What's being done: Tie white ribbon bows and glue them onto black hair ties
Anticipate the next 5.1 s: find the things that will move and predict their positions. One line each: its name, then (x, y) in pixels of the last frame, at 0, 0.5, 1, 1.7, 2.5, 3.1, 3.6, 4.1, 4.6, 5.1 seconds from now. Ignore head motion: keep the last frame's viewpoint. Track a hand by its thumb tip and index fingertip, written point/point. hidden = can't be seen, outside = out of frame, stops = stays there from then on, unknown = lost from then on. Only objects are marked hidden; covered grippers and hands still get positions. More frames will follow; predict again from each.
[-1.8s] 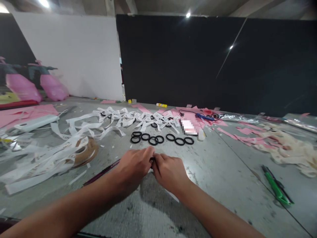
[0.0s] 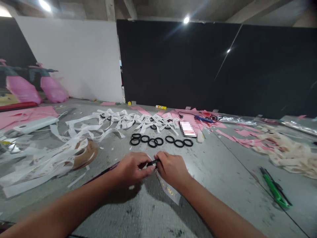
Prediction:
black hair tie: (153, 163) (151, 163) (153, 161) (149, 157) (152, 160) (152, 157) (151, 159) (154, 153) stops
left hand: (154, 168)/(149, 172) (153, 166)/(151, 168) (150, 162)/(153, 165) (150, 158)/(151, 161) (151, 162)/(152, 163) (150, 158)/(149, 160) (150, 161)/(151, 162) (151, 157)/(151, 159) (152, 158)/(155, 161) (153, 158)/(154, 160)
right hand: (158, 160)/(157, 161) (155, 162)/(154, 166) (154, 162)/(150, 161) (157, 159)/(151, 157) (156, 162)/(154, 163) (157, 161)/(155, 162) (153, 163)/(153, 164) (157, 157)/(157, 157) (155, 160)/(153, 158) (156, 158)/(153, 156)

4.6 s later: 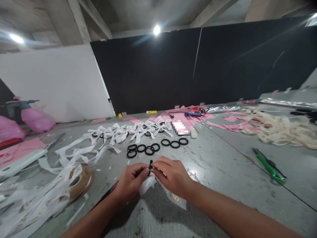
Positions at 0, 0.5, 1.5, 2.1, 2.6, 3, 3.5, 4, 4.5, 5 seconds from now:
black hair tie: (151, 166) (151, 166) (151, 173) (148, 163) (147, 165) stops
left hand: (150, 169)/(154, 171) (151, 169)/(153, 170) (151, 170)/(148, 177) (151, 170)/(149, 174) (151, 170)/(148, 175) (149, 168)/(145, 176) stops

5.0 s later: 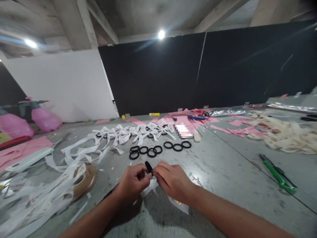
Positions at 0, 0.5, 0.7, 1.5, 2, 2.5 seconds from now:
left hand: (151, 174)/(147, 179) (151, 173)/(149, 177) (152, 172)/(150, 179) (151, 170)/(150, 161) (148, 169)/(148, 163) (148, 166)/(150, 159)
right hand: (156, 174)/(154, 177) (155, 173)/(153, 172) (156, 171)/(155, 173) (162, 169)/(157, 171) (154, 178)/(153, 163) (156, 170)/(158, 164)

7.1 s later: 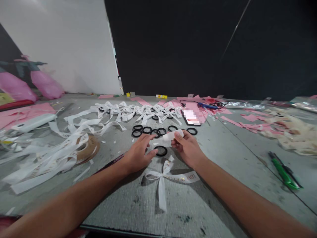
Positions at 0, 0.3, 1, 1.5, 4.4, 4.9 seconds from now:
small white glue bottle with yellow label: (172, 136) (168, 139) (166, 139) (167, 138) (154, 127) (166, 137)
left hand: (156, 150)/(156, 137) (156, 147)/(158, 144) (151, 145)/(149, 152) (152, 144)/(155, 145) (145, 133)/(147, 138) (156, 143)/(156, 152)
right hand: (173, 132)/(175, 135) (172, 134)/(172, 134) (169, 140)/(169, 132) (171, 138)/(172, 131) (218, 188)/(209, 170) (162, 144)/(162, 144)

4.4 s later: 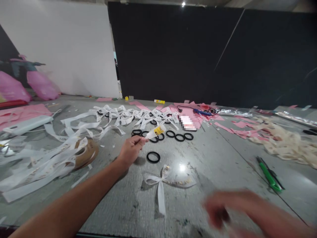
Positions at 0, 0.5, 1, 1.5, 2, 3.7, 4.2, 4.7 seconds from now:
small white glue bottle with yellow label: (155, 133) (166, 143) (167, 142) (172, 139) (169, 143) (177, 140) stops
left hand: (146, 138)/(147, 143) (156, 148)/(156, 157) (155, 150)/(156, 159) (148, 144)/(149, 142) (159, 152)/(159, 147) unknown
right hand: (214, 191)/(206, 175) (162, 149)/(162, 149) (163, 149)/(164, 137) (171, 142)/(171, 139) (171, 146)/(166, 139) (179, 140)/(174, 135) (178, 140)/(175, 136) (176, 139)/(173, 138)

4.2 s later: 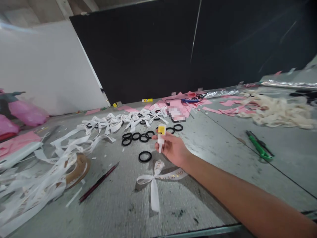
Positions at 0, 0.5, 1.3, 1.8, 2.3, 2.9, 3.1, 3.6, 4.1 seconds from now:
black hair tie: (145, 157) (145, 157) (149, 157) (152, 157) stops
right hand: (161, 135)/(158, 133) (158, 135)/(158, 135) (155, 137)/(158, 133) stops

